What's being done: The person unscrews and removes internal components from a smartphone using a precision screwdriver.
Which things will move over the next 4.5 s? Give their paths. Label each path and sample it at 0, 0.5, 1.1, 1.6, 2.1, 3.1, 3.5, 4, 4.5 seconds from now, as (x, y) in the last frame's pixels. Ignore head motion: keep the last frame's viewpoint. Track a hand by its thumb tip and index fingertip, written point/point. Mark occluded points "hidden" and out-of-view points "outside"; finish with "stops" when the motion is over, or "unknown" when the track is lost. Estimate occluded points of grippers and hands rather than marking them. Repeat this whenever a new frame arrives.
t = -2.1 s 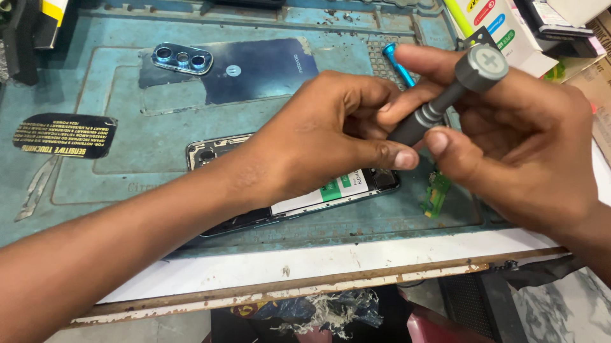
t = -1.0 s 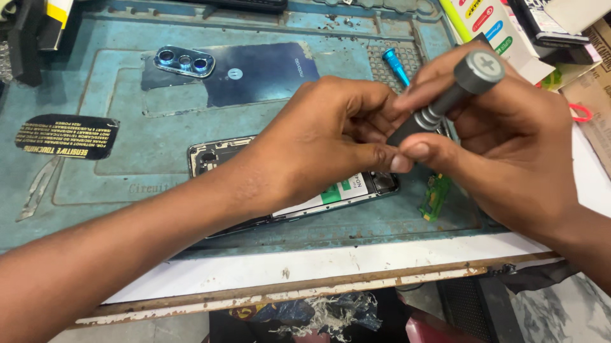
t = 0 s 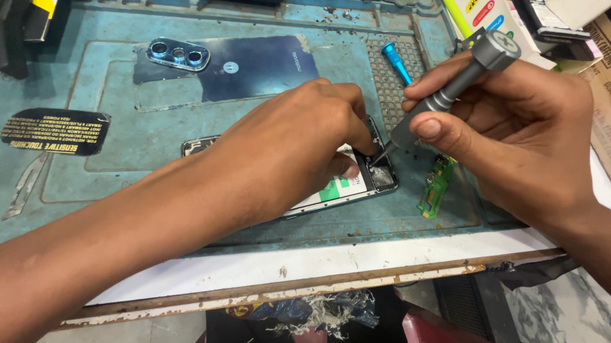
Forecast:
grey precision screwdriver: (439, 102) (438, 103) (435, 99) (432, 100) (426, 97) (414, 100) (417, 93) (429, 104) (421, 103)
right hand: (425, 124)/(422, 89) (426, 126)/(419, 85) (427, 123)/(457, 42) (427, 116)/(475, 24) (430, 109)/outside (410, 125)/(408, 83) (421, 119)/(447, 44) (420, 126)/(464, 95) (412, 129)/(422, 80)

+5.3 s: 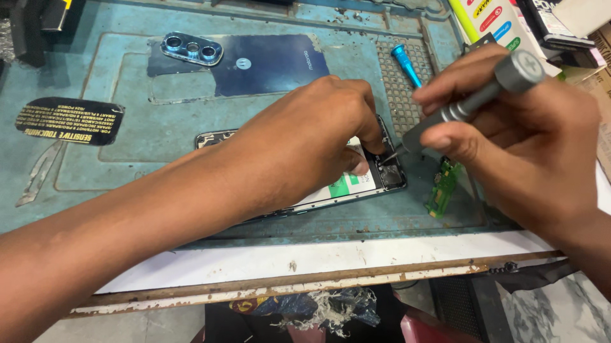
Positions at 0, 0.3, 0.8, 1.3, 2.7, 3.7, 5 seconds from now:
grey precision screwdriver: (454, 113) (447, 100) (440, 110) (443, 112) (440, 113) (438, 101) (430, 115)
left hand: (359, 169)/(380, 150) (361, 169)/(383, 150) (375, 166)/(386, 146) (407, 165)/(412, 142) (431, 154)/(421, 128) (425, 148)/(415, 129) (417, 174)/(398, 136)
right hand: (426, 141)/(431, 99) (440, 121)/(435, 58) (433, 131)/(421, 90) (440, 136)/(474, 48) (436, 126)/(455, 60) (431, 124)/(450, 36) (410, 143)/(419, 86)

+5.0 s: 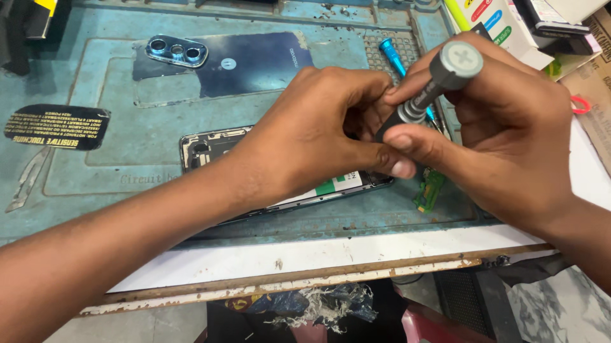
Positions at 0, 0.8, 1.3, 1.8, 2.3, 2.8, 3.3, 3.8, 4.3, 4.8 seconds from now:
grey precision screwdriver: (415, 110) (429, 86) (432, 84) (433, 84) (455, 70) (447, 77) (445, 80) (436, 94) (432, 96) (423, 102)
left hand: (405, 170)/(385, 132) (343, 173)/(368, 143) (346, 173)/(372, 145) (344, 173)/(373, 143) (350, 143)/(394, 132) (348, 136)/(385, 142) (367, 138)/(378, 137) (344, 135)/(381, 137) (333, 138)/(398, 111) (378, 117)/(382, 114)
right hand: (395, 139)/(401, 80) (418, 104)/(415, 73) (422, 104)/(416, 72) (420, 102)/(415, 72) (461, 72)/(457, 58) (442, 83)/(439, 56) (436, 97)/(430, 69) (433, 105)/(423, 76) (422, 111)/(417, 82) (411, 126)/(409, 87)

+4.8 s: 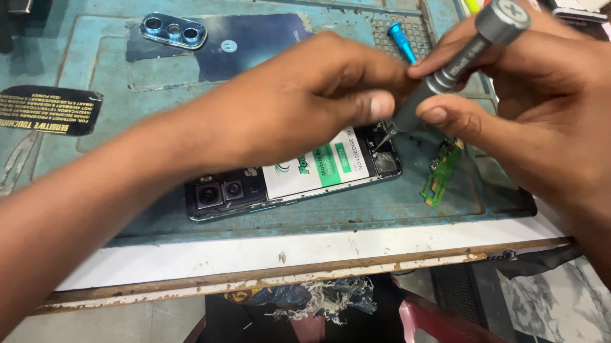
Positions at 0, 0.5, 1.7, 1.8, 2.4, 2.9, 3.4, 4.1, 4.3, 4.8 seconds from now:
grey precision screwdriver: (439, 83) (445, 75) (437, 79) (436, 79) (437, 75) (433, 90) (438, 79) (428, 79) (443, 92) (455, 79)
left hand: (388, 100)/(392, 98) (419, 127)/(411, 109) (425, 134)/(415, 106) (411, 143)/(394, 109) (421, 116)/(417, 106) (419, 127)/(418, 96) (417, 139)/(405, 99) (421, 145)/(391, 123) (415, 137)/(392, 120) (392, 166)/(390, 108)
right hand: (425, 109)/(424, 67) (434, 88)/(454, 27) (437, 93)/outside (440, 97)/(488, 3) (438, 102)/outside (424, 119)/(462, 12) (425, 101)/(448, 27) (420, 107)/(435, 60) (427, 111)/(430, 71) (423, 110)/(417, 49)

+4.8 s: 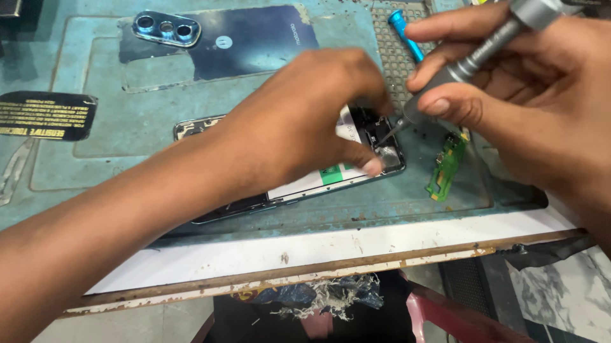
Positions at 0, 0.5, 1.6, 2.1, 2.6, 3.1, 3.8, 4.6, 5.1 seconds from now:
grey precision screwdriver: (460, 71) (451, 51) (470, 64) (466, 78) (443, 83) (440, 86) (441, 81) (444, 90) (447, 107)
left hand: (394, 163)/(392, 102) (372, 171)/(388, 125) (375, 172)/(390, 124) (372, 173)/(384, 127) (410, 138)/(408, 123) (429, 137)/(413, 111) (413, 134)/(417, 116) (424, 129)/(425, 111) (434, 143)/(422, 104)
right hand: (426, 104)/(419, 40) (444, 61)/(420, 40) (439, 88)/(427, 52) (440, 103)/(470, 59) (432, 116)/(425, 59) (426, 106)/(430, 59) (437, 113)/(454, 45) (434, 103)/(444, 73) (509, 112)/(457, 52)

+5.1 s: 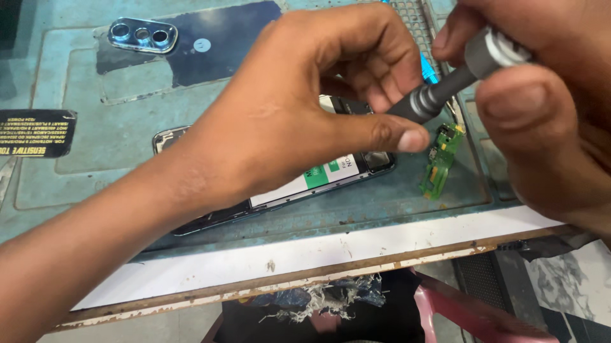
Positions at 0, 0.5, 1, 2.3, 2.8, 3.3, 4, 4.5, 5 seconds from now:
grey precision screwdriver: (432, 97) (436, 78) (431, 84) (428, 84) (436, 66) (437, 49) (440, 45) (454, 46) (457, 48)
left hand: (421, 137)/(408, 94) (389, 46)/(365, 106) (439, 42)/(379, 113) (410, 100)/(407, 83) (341, 166)/(365, 120) (339, 164)/(360, 131) (341, 165)/(365, 121) (356, 130)/(381, 99) (345, 121)/(373, 106)
right hand: (496, 102)/(443, 34) (546, 55)/(460, 42) (514, 61)/(453, 45) (514, 57)/(464, 55) (409, 89)/outside (413, 65)/outside (424, 55)/outside (431, 55)/outside (431, 58)/outside

